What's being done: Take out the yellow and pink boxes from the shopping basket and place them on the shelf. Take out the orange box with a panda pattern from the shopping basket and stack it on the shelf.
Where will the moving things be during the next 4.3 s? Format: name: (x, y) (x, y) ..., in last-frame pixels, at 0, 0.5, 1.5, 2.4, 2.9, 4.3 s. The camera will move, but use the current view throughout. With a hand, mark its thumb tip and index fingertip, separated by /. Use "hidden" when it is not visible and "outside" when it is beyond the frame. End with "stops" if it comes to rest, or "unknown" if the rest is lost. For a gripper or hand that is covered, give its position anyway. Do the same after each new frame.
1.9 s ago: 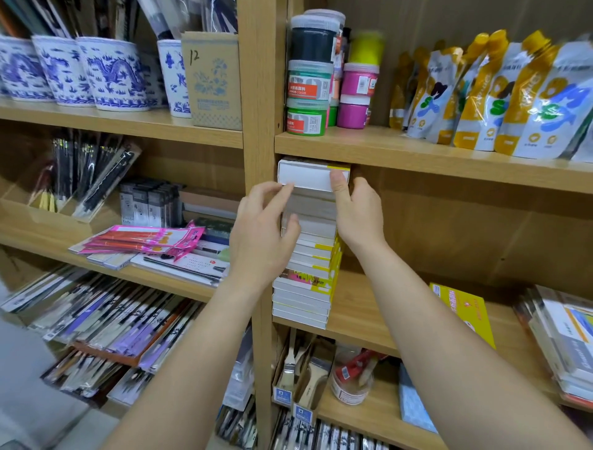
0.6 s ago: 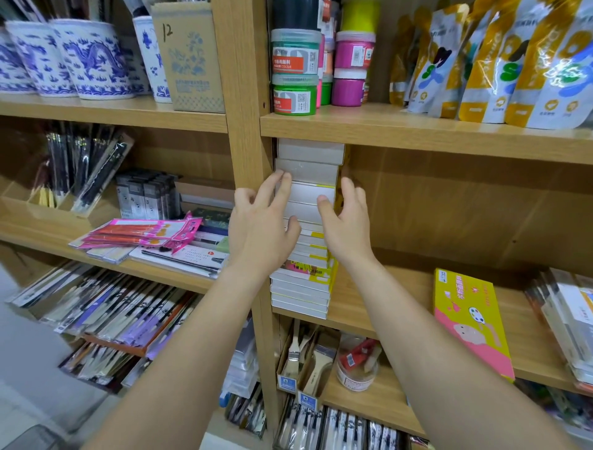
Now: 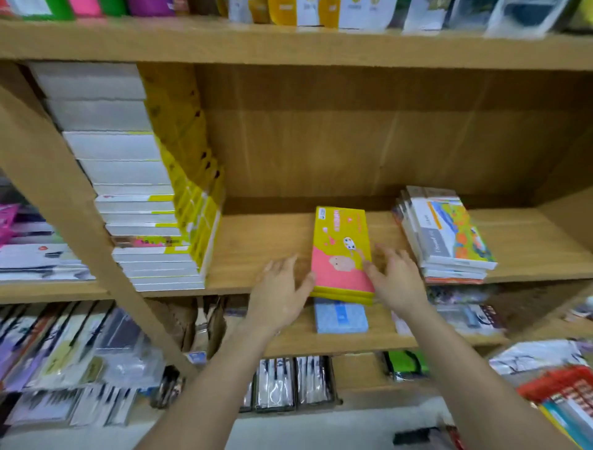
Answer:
stack of yellow and pink boxes: (341, 252) (377, 245) (309, 242) (255, 221) (253, 218) hidden
stack of grey boxes with colorful artwork: (447, 232) (447, 232) (342, 232) (297, 219) (298, 214) (322, 235)
left hand: (311, 271)/(298, 252) (347, 268)/(335, 245) (313, 288)/(293, 251) (259, 266)/(252, 241) (277, 259)/(265, 240) (478, 431)/(460, 389)
right hand: (366, 261)/(377, 251) (463, 247)/(458, 241) (356, 243)/(365, 219) (305, 251)/(315, 215) (307, 261)/(322, 209) outside

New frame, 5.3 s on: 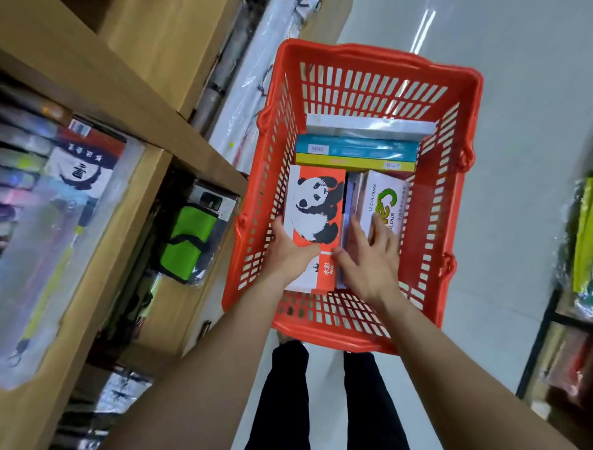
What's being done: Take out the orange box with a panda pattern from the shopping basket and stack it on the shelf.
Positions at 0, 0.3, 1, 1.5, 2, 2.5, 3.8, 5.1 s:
orange panda watercolour boxes: (314, 225) (317, 225) (324, 224) (326, 223) (219, 207) (182, 231) (143, 279) hidden
orange panda watercolour boxes: hidden hidden hidden hidden (306, 233) (297, 229) (325, 211) hidden
left hand: (318, 247)/(283, 216) (323, 240)/(285, 218) (318, 246)/(288, 218) (324, 241)/(293, 223) (222, 241)/(181, 211) (191, 263)/(168, 229) (163, 305)/(158, 266) unknown
right hand: (338, 245)/(353, 219) (331, 251)/(342, 224) (333, 252)/(340, 225) (338, 253)/(337, 231) (347, 239)/(341, 225) (289, 238)/(327, 221) (327, 225)/(349, 192) unknown

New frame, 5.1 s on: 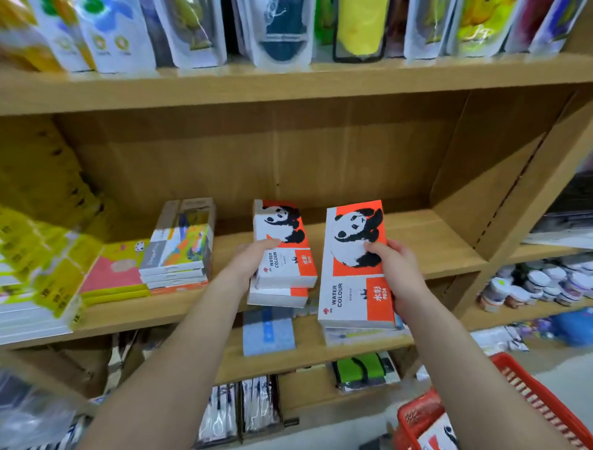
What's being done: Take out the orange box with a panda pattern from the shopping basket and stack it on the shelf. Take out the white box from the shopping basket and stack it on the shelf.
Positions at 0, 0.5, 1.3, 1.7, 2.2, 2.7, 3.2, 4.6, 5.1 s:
orange panda watercolour boxes: (282, 251) (280, 253) (289, 291) (307, 286) (409, 266) (432, 228) (430, 227) hidden hidden
orange panda watercolour boxes: (357, 263) (331, 226) (282, 234) (294, 231) (408, 215) (436, 195) (438, 195) hidden hidden
left hand: (281, 243)/(281, 249) (266, 258)/(253, 245) (278, 291)/(254, 257) (284, 269)/(272, 245) (404, 266)/(388, 224) (442, 241)/(420, 216) (438, 232)/(423, 210) outside/(467, 449) outside
right hand: (365, 245)/(372, 243) (342, 214)/(331, 216) (292, 231)/(288, 220) (314, 246)/(307, 229) (441, 221)/(429, 225) (457, 250)/(458, 236) (473, 294)/(473, 281) outside outside

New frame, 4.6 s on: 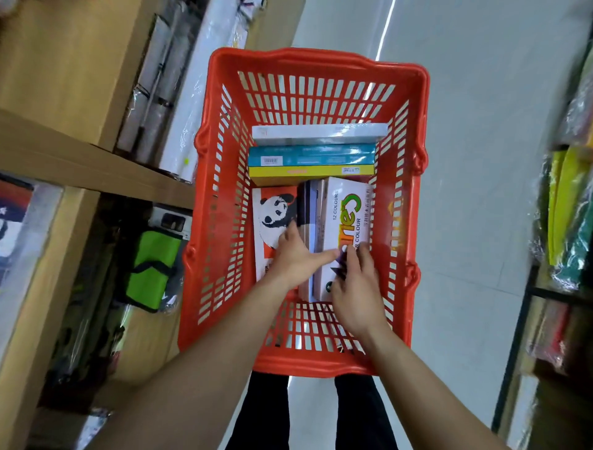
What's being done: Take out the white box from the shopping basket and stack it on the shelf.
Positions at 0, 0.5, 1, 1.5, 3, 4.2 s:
white Marie's box bunched with dark blue boxes: (340, 237) (341, 236) (335, 236) (307, 249) hidden hidden
left hand: (341, 249)/(294, 220) (341, 243)/(294, 223) (337, 242)/(290, 220) (294, 253)/(273, 225) unknown
right hand: (343, 282)/(344, 251) (342, 283)/(345, 245) (332, 281)/(337, 246) (315, 252)/(307, 233) unknown

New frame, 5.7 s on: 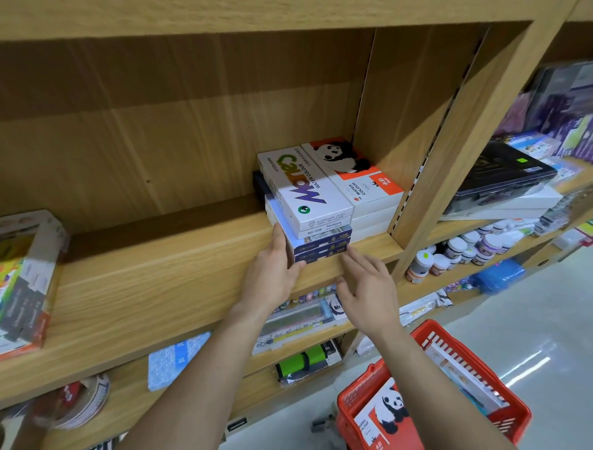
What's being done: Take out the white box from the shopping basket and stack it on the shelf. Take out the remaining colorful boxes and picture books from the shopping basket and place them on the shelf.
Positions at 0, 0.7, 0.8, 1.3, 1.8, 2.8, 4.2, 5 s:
single orange panda watercolour box: (385, 416) (385, 416) (385, 416) (385, 416) (385, 416) (392, 405) outside (439, 447)
yellow-pink box bunched with teal boxes: (427, 390) (427, 390) (427, 390) (427, 390) (427, 390) (427, 390) (422, 406) (413, 392)
left hand: (303, 260)/(281, 224) (305, 252)/(282, 224) (316, 287)/(307, 263) (397, 412)/(392, 388) (374, 388)/(379, 360) (377, 385)/(383, 360) (411, 409)/(405, 388) (407, 400)/(396, 377)
right hand: (340, 280)/(343, 258) (351, 275)/(355, 244) (372, 289)/(375, 263) (465, 444)/(470, 431) (393, 433)/(401, 437) (391, 404)/(400, 410) outside (438, 449)/outside

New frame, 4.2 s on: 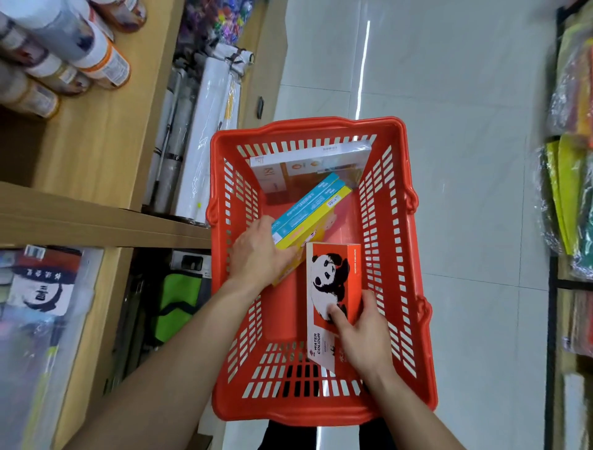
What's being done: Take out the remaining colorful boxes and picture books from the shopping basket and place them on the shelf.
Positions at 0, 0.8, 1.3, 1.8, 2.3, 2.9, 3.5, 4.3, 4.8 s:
single orange panda watercolour box: (334, 302) (345, 284) (395, 405) hidden hidden hidden hidden hidden hidden
yellow-pink box bunched with teal boxes: (308, 218) (273, 247) outside hidden hidden hidden hidden hidden hidden
left hand: (298, 245)/(276, 230) (268, 281)/(232, 268) outside unknown
right hand: (331, 303)/(348, 295) (345, 284)/(362, 276) (381, 336)/(401, 294) unknown

